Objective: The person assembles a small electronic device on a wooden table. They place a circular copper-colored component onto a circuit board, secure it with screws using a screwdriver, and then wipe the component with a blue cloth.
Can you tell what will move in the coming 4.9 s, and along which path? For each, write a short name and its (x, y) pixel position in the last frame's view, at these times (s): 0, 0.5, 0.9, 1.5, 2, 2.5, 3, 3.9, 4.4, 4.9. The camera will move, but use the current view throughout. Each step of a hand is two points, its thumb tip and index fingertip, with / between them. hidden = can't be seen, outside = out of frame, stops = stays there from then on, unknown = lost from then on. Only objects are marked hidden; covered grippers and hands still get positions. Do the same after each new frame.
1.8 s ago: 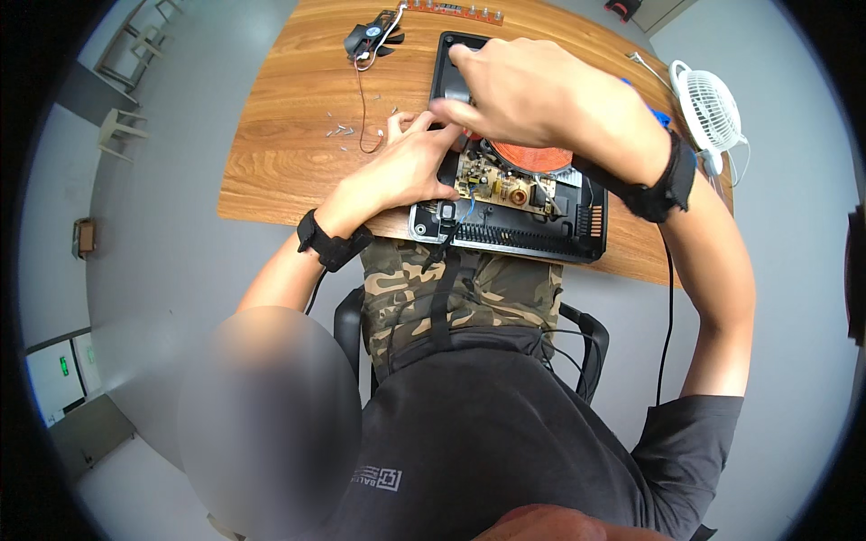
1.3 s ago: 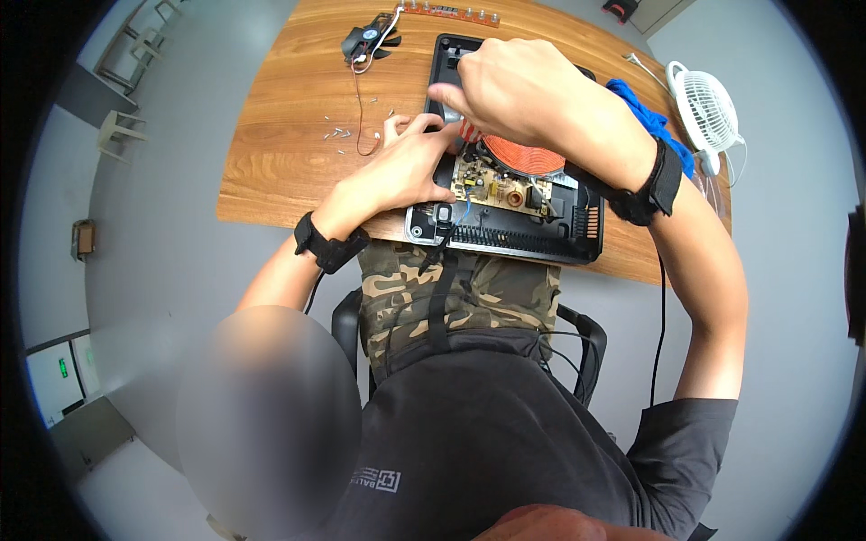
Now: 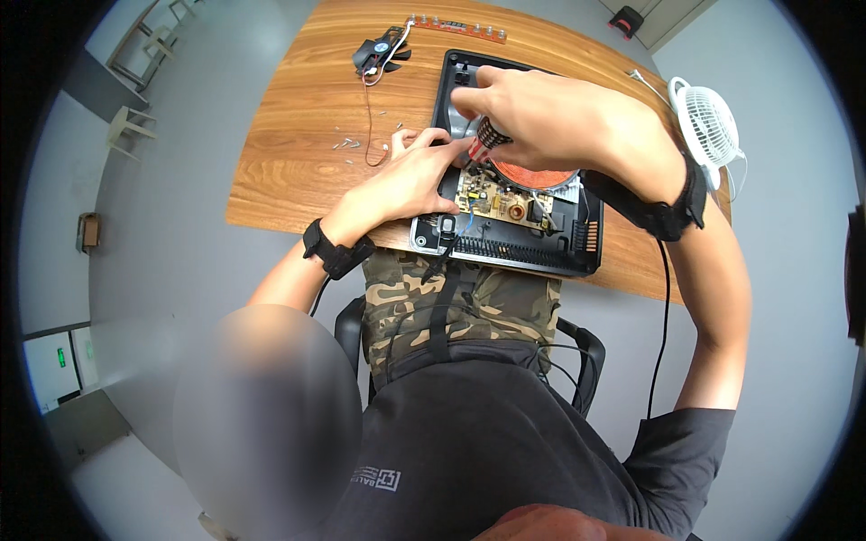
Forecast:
screwdriver with red-and-white striped handle: (480, 146) (480, 143) (485, 146) (477, 148) (478, 185) (474, 186) (473, 182) (473, 191) (468, 197) (457, 209)
left hand: (453, 210)/(469, 145) (453, 212)/(466, 148) (454, 212)/(473, 142) (451, 213)/(467, 154) (449, 211)/(472, 137) (447, 210)/(473, 137) (448, 209)/(474, 137) (446, 210)/(464, 153) (451, 209)/(467, 160) (446, 213)/(461, 174)
right hand: (480, 149)/(483, 112) (473, 133)/(495, 112) (475, 122)/(507, 106) (485, 136)/(498, 112) (486, 170)/(497, 137) (488, 172)/(495, 140) (485, 166)/(495, 136) (481, 178)/(483, 139) (469, 180)/(474, 139) (443, 167)/(476, 152)

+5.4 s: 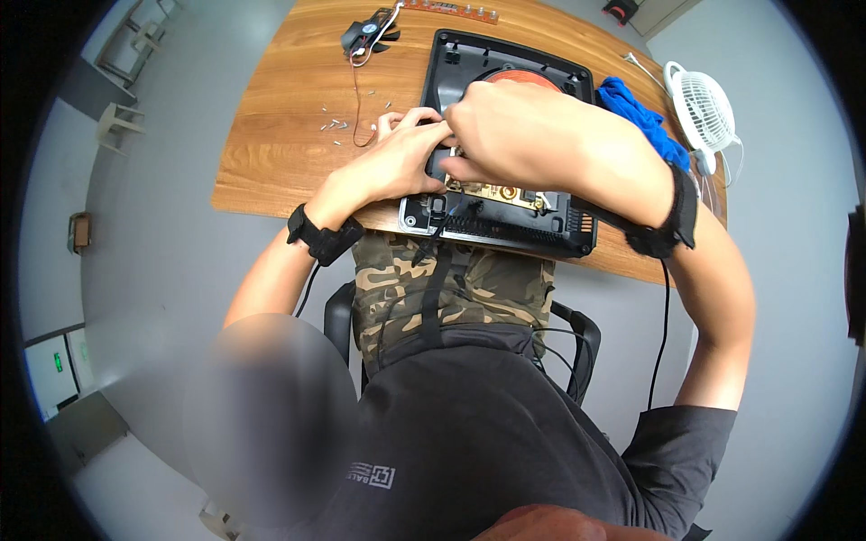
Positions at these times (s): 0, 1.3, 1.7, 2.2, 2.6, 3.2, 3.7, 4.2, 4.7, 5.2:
screwdriver with red-and-white striped handle: hidden (693, 132) (648, 148) (650, 148) (678, 143) stops
round copper induction coil: (521, 80) (521, 80) (521, 80) (521, 80) (545, 115) (542, 117) (549, 120) stops
left hand: (437, 191)/(460, 140) (435, 193)/(457, 124) (436, 191)/(457, 129) (433, 184)/(458, 133) (453, 125)/(457, 91) (460, 150)/(464, 98) (460, 157)/(471, 118) stops
right hand: (453, 170)/(474, 137) (677, 140)/(688, 131) (628, 165)/(647, 158) (628, 153)/(651, 159) (559, 104)/(567, 93) (544, 113)/(551, 110) (551, 118)/(552, 116) (551, 131)/(557, 128) stops

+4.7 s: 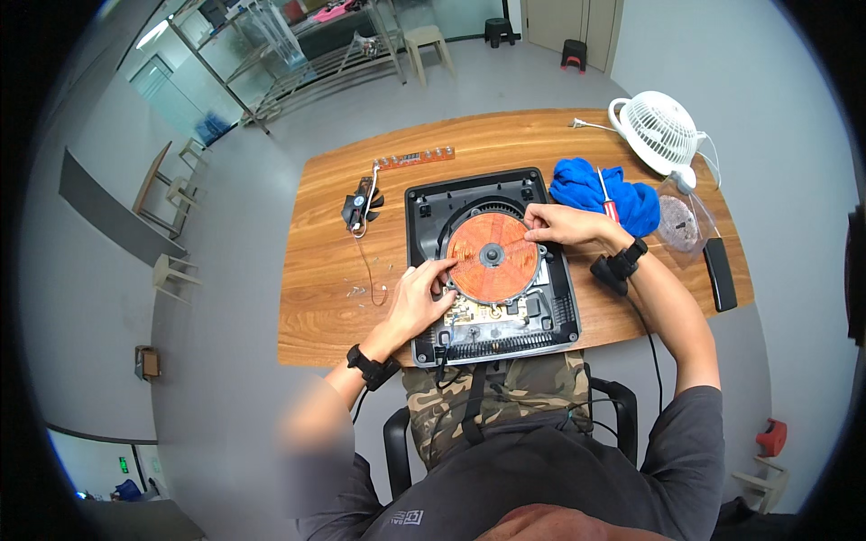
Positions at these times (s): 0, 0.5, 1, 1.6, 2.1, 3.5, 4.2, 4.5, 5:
round copper induction coil: (491, 254) (491, 252) (490, 251) (491, 249) (483, 233) (495, 251) (486, 266) stops
left hand: (450, 295)/(454, 263) (450, 292)/(454, 260) (450, 290)/(449, 257) (451, 289)/(448, 256) (448, 280)/(440, 251) (445, 293)/(459, 266) (427, 306)/(447, 277) (435, 311)/(452, 284) (440, 336)/(466, 296)
right hand: (524, 238)/(532, 231) (525, 235)/(532, 229) (524, 235)/(532, 229) (524, 234)/(533, 229) (511, 204)/(520, 208) (521, 220)/(526, 226) (511, 234)/(516, 235) (517, 238)/(520, 236) (504, 225)/(502, 220)

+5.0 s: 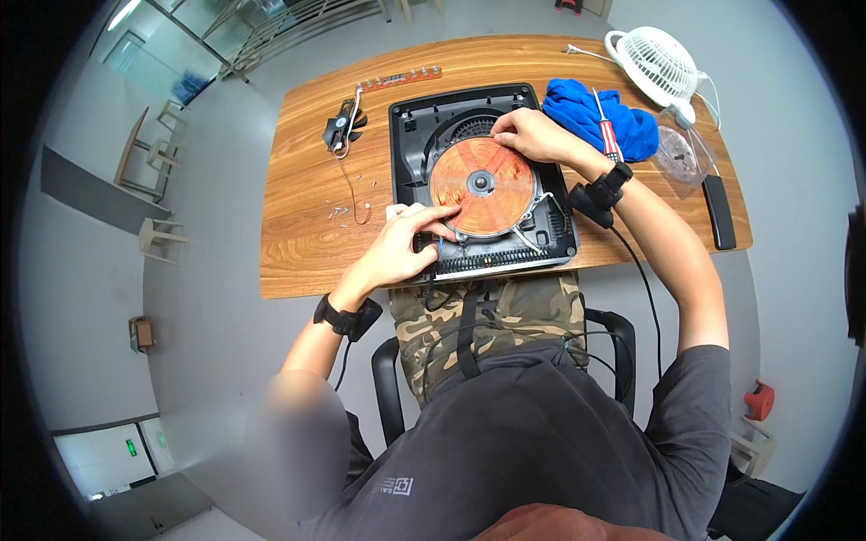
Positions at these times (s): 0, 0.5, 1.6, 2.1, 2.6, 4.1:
round copper induction coil: (480, 184) (483, 191) (475, 201) (460, 206) (452, 210) (465, 209)
left hand: (428, 252)/(456, 208) (432, 247)/(463, 216) (458, 253)/(469, 211) (451, 260)/(460, 216) stops
right hand: (495, 139)/(493, 135) (500, 147)/(498, 144) (497, 154)/(496, 155) (481, 153)/(481, 152) stops

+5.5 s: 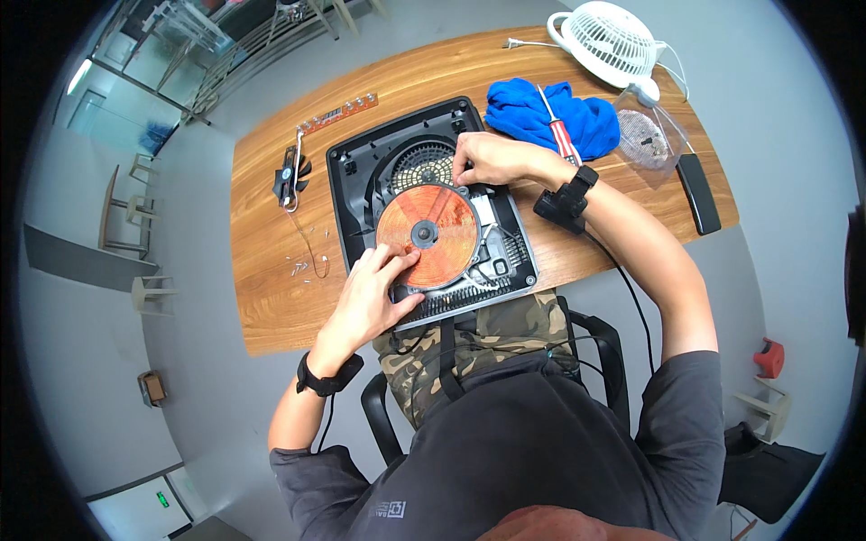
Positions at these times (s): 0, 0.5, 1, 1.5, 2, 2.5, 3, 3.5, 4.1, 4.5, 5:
screwdriver with red-and-white striped handle: (560, 133) (560, 133) (560, 133) (564, 131) (571, 135) (474, 113) (432, 150) (463, 146) (461, 152) (460, 160) (417, 214)
left hand: (415, 300)/(414, 255) (417, 300)/(417, 257) (428, 285)/(418, 250) (318, 236)/(315, 230) (338, 227)/(333, 223) (344, 223)/(340, 215) (318, 227)/(316, 220) (330, 238)/(331, 232) (318, 224)/(316, 216) (316, 214)/(311, 215) (387, 253)/(383, 245)
right hand: (458, 183)/(459, 182) (461, 193)/(461, 189) (474, 174)/(468, 165) (559, 140)/(574, 117) (572, 155)/(578, 128) (503, 118)/(499, 97) (460, 152)/(459, 130) (485, 147)/(492, 128) (484, 152)/(486, 134) (485, 157)/(482, 141) (448, 211)/(442, 186)

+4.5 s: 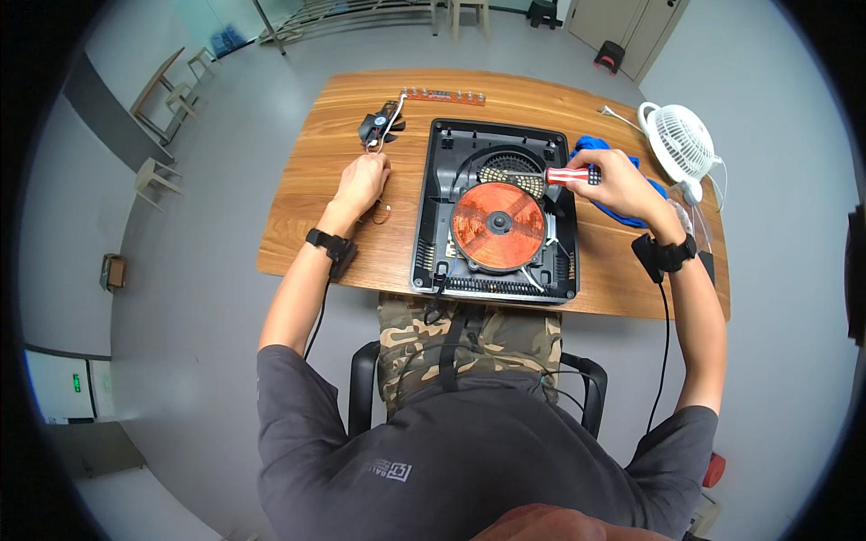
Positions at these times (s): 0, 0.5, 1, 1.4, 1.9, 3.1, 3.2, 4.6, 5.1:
screwdriver with red-and-white striped handle: (560, 176) (524, 197) (529, 206) (528, 209) (526, 211) (492, 226) stops
small metal screw: hidden (459, 211) (464, 220) (466, 224) (475, 234) hidden hidden hidden hidden
left hand: (389, 170)/(383, 168) (456, 226)/(455, 218) (465, 225)/(465, 214) (468, 228)/(468, 217) (478, 243)/(480, 225) (468, 271)/(484, 240) (468, 271)/(483, 240) (469, 271)/(486, 235) (473, 268)/(479, 238)
right hand: (573, 184)/(573, 172) (539, 208)/(539, 189) (544, 216)/(541, 198) (543, 219)/(540, 201) (552, 219)/(540, 187) (500, 236)/(500, 208) (498, 237)/(499, 209) (477, 240)/(487, 208) (479, 235)/(497, 204)

